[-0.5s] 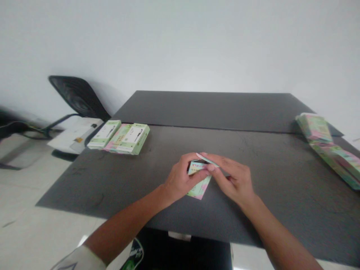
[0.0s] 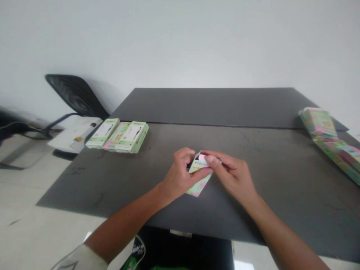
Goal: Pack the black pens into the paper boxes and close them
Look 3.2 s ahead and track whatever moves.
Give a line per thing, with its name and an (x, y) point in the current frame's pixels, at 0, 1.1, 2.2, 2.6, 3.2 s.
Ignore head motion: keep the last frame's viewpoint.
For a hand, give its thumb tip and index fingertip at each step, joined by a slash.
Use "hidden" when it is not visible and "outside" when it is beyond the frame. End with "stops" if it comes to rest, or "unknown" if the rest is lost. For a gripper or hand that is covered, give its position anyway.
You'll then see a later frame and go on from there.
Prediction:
right hand: (207, 159)/(200, 154) (217, 147)/(203, 148) (212, 151)/(203, 148) (210, 150)/(202, 145) (207, 153)/(200, 141)

